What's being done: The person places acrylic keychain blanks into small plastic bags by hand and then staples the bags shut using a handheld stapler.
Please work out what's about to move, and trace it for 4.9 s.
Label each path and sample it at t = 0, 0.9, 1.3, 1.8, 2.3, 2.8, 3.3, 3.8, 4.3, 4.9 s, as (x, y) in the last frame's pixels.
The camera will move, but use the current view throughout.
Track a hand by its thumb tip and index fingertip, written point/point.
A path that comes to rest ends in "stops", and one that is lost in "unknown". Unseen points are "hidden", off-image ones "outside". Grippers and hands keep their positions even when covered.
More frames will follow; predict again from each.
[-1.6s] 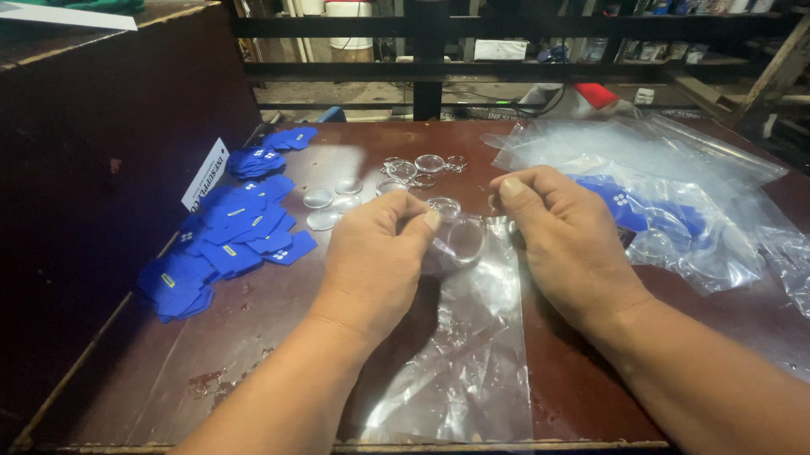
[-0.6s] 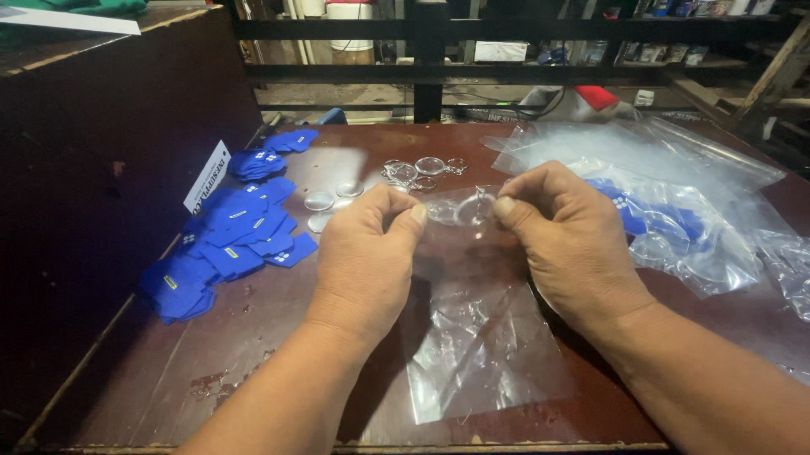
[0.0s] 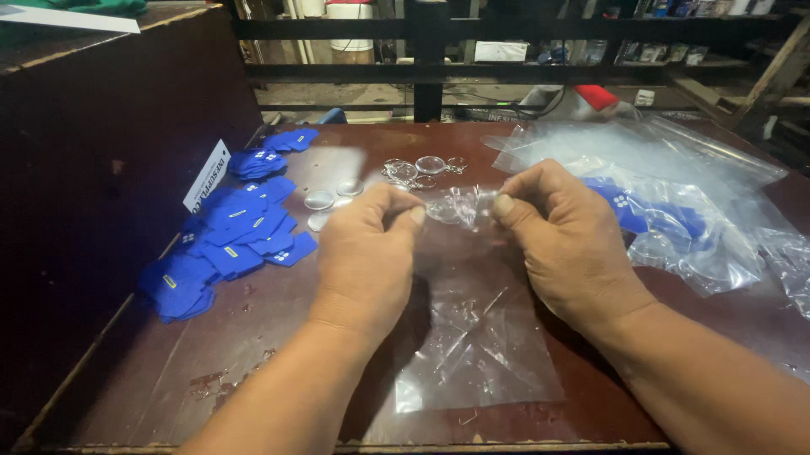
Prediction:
small clear plastic bag: (468, 301) (466, 296) (470, 295) (470, 304) (472, 309) (477, 323) (448, 293) (445, 298) (456, 308) (455, 332)
round clear acrylic keychain blank: (468, 207) (472, 206) (467, 205) (465, 210) (456, 221) (457, 233) (451, 233) (471, 234) (514, 188) (509, 188)
left hand: (415, 216)/(424, 217) (414, 213)/(420, 219) (415, 213)/(422, 220) (421, 215)/(428, 222) (427, 221)/(433, 226) (432, 228)/(439, 231) (388, 209)/(400, 201) (396, 213)/(409, 204) (417, 225)/(421, 227) (434, 234)/(438, 240)
right hand: (502, 200)/(502, 207) (497, 203)/(498, 210) (498, 206)/(496, 214) (493, 207)/(496, 204) (481, 238)/(467, 211) (515, 204)/(502, 177) (458, 239)/(460, 232) (460, 248)/(483, 235) (502, 204)/(489, 195) (512, 180)/(505, 192)

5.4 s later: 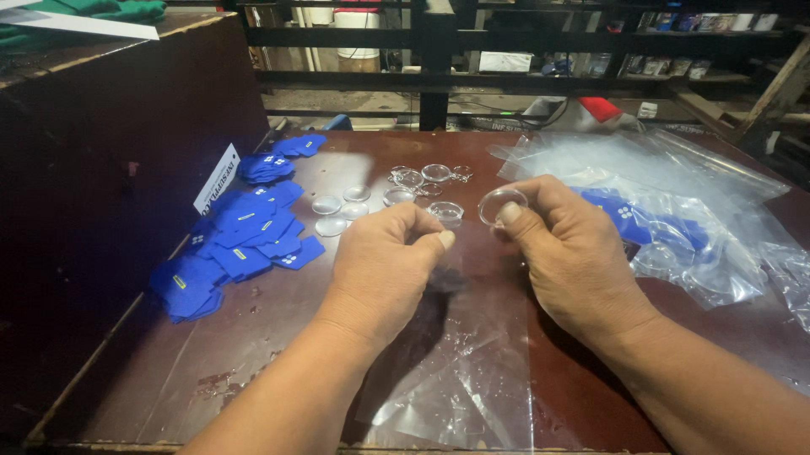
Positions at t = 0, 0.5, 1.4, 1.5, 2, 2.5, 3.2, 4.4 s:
small clear plastic bag: (456, 348) (458, 346) (456, 349) (456, 349) (473, 337) (485, 318) (481, 326) (490, 309)
round clear acrylic keychain blank: (502, 207) (500, 208) (496, 217) (490, 222) (510, 195) (513, 194) (556, 190) (523, 210)
round clear acrylic keychain blank: (444, 212) (444, 212) (444, 212) (444, 212) (444, 212) (444, 212) (475, 192) (465, 199)
left hand: (444, 239)/(443, 251) (442, 237)/(443, 253) (444, 240)/(440, 256) (444, 238)/(440, 255) (460, 213)/(456, 231) (449, 222)/(451, 229) (438, 254)/(456, 252) (451, 231)/(452, 240)
right hand: (504, 207)/(490, 209) (503, 207)/(488, 198) (497, 219)/(486, 220) (491, 223)/(479, 224) (513, 205)/(499, 200) (521, 196)/(515, 199) (570, 186)/(559, 204) (525, 204)/(511, 229)

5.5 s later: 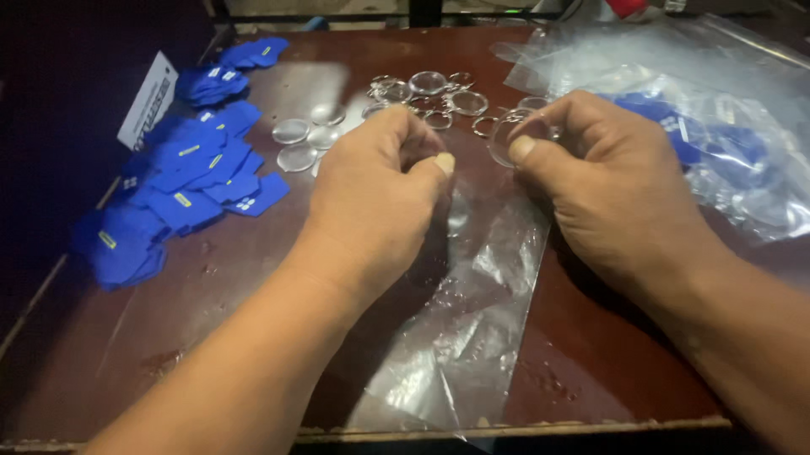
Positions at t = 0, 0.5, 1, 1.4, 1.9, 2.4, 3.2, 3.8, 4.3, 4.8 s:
small clear plastic bag: (462, 297) (482, 296) (486, 298) (488, 298) (479, 305) (484, 291) (483, 249) (467, 262) (464, 273) (466, 274)
round clear acrylic keychain blank: (519, 139) (578, 104) (585, 105) (536, 135) (501, 181) (535, 135) (546, 51) (528, 88) (522, 97) (514, 106)
left hand: (438, 166)/(439, 168) (459, 179)/(450, 192) (461, 180)/(456, 188) (461, 179)/(453, 190) (459, 185)/(461, 191) (457, 169)/(447, 179) (448, 143)/(444, 140) (451, 146)/(454, 160) (454, 150)/(453, 164) (455, 148)/(451, 168)
right hand: (518, 149)/(507, 153) (576, 104)/(576, 113) (598, 93)/(595, 110) (533, 136)/(531, 155) (503, 169)/(494, 188) (533, 136)/(521, 135) (538, 64)/(543, 46) (523, 93)/(530, 77) (525, 98)/(523, 89) (517, 104)/(514, 98)

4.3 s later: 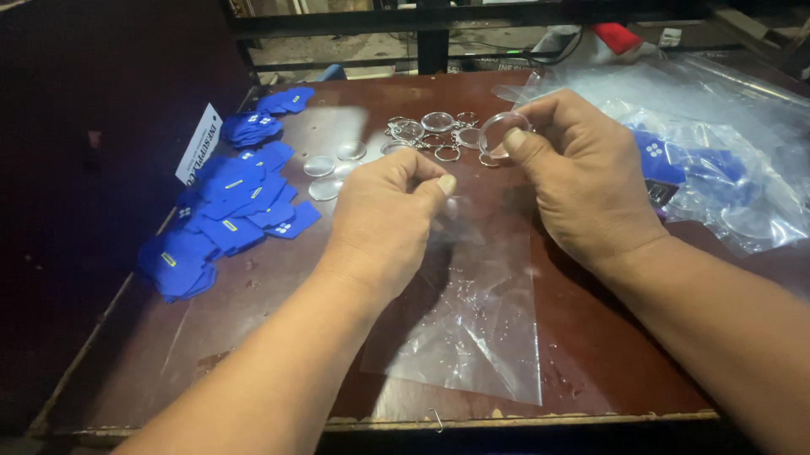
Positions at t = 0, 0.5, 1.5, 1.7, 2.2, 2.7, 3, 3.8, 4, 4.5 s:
small clear plastic bag: (462, 297) (464, 297) (466, 301) (467, 301) (465, 300) (466, 298) (468, 293) (469, 290) (463, 291) (462, 276)
round clear acrylic keychain blank: (505, 135) (497, 143) (485, 159) (490, 153) (492, 151) (476, 174) (480, 163) (482, 159) (499, 144) (514, 135)
left hand: (447, 183)/(447, 197) (448, 182)/(445, 200) (448, 183)/(448, 201) (446, 186)/(449, 200) (445, 188)/(447, 201) (444, 183)/(448, 195) (443, 183)/(449, 181) (449, 175)/(442, 201) (451, 171)/(443, 202) (420, 147)/(419, 193)
right hand: (508, 136)/(506, 128) (500, 141)/(498, 136) (485, 162)/(486, 152) (491, 155)/(492, 144) (495, 152)/(493, 147) (483, 175)/(476, 158) (483, 167)/(478, 154) (485, 159)/(479, 149) (504, 143)/(499, 134) (515, 133)/(510, 129)

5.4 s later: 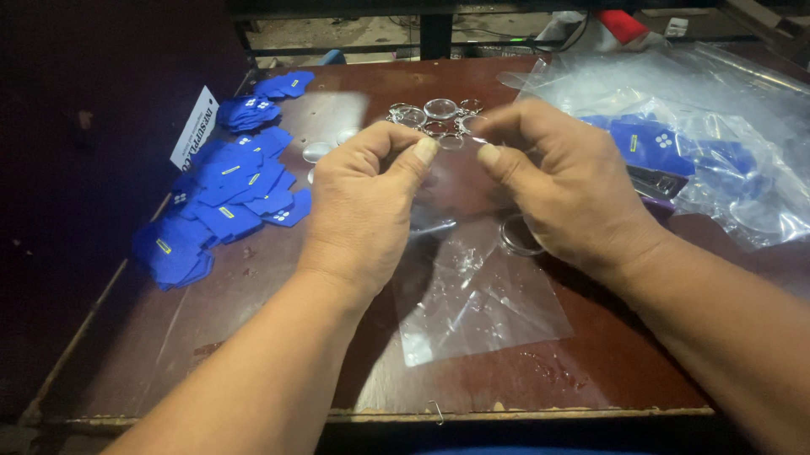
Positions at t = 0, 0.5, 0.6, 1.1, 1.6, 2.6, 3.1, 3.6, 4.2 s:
small clear plastic bag: (471, 253) (468, 254) (465, 252) (433, 219) (498, 169) (328, 193) (396, 209) (378, 208) (401, 190)
left hand: (426, 146)/(430, 164) (423, 145)/(424, 175) (422, 140)/(422, 179) (359, 129)/(349, 127) (454, 186)/(475, 141) (404, 241)/(392, 238) (316, 114)/(381, 135) (299, 218)/(343, 172) (412, 238)/(398, 218)
right hand: (485, 152)/(477, 127) (493, 142)/(500, 158) (493, 142)/(502, 161) (474, 186)/(471, 123) (541, 141)/(536, 83) (492, 164)/(478, 153) (413, 293)/(400, 265) (429, 256)/(406, 222) (435, 228)/(449, 228)

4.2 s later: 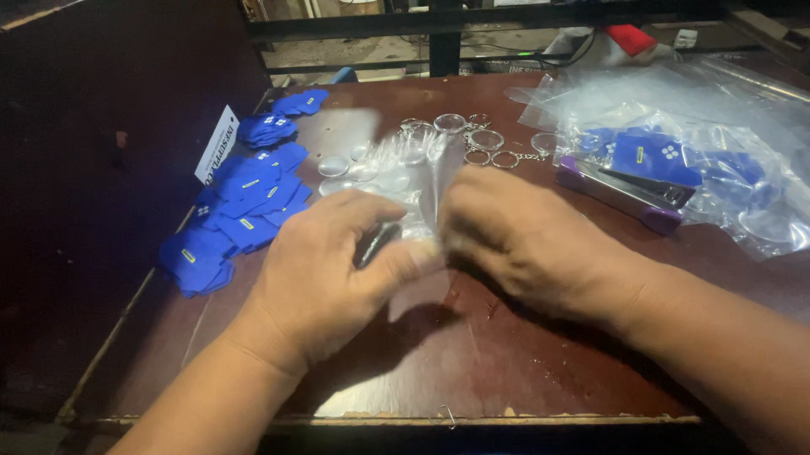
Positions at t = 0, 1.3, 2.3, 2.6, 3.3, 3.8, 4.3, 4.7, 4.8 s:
small clear plastic bag: (411, 202) (407, 244) (458, 216) (433, 195) (460, 224) (462, 244) (470, 251) (477, 272) (477, 275)
round clear acrylic keychain blank: hidden hidden (549, 111) (541, 127) (517, 153) (537, 132) (534, 114) (528, 100) (527, 100)
left hand: (423, 247)/(409, 228) (346, 192)/(359, 179) (396, 170)/(393, 154) (370, 156)/(366, 152) (389, 175)/(397, 161) (420, 171)/(416, 179) (420, 172)/(429, 170) (422, 177)/(420, 193) (421, 176)/(422, 193)
right hand: (444, 238)/(458, 238) (549, 222)/(556, 205) (538, 107)/(546, 107) (524, 119)/(545, 130) (492, 166)/(491, 177) (533, 140)/(524, 128) (532, 117)/(519, 119) (530, 111)/(517, 112) (529, 110)/(513, 107)

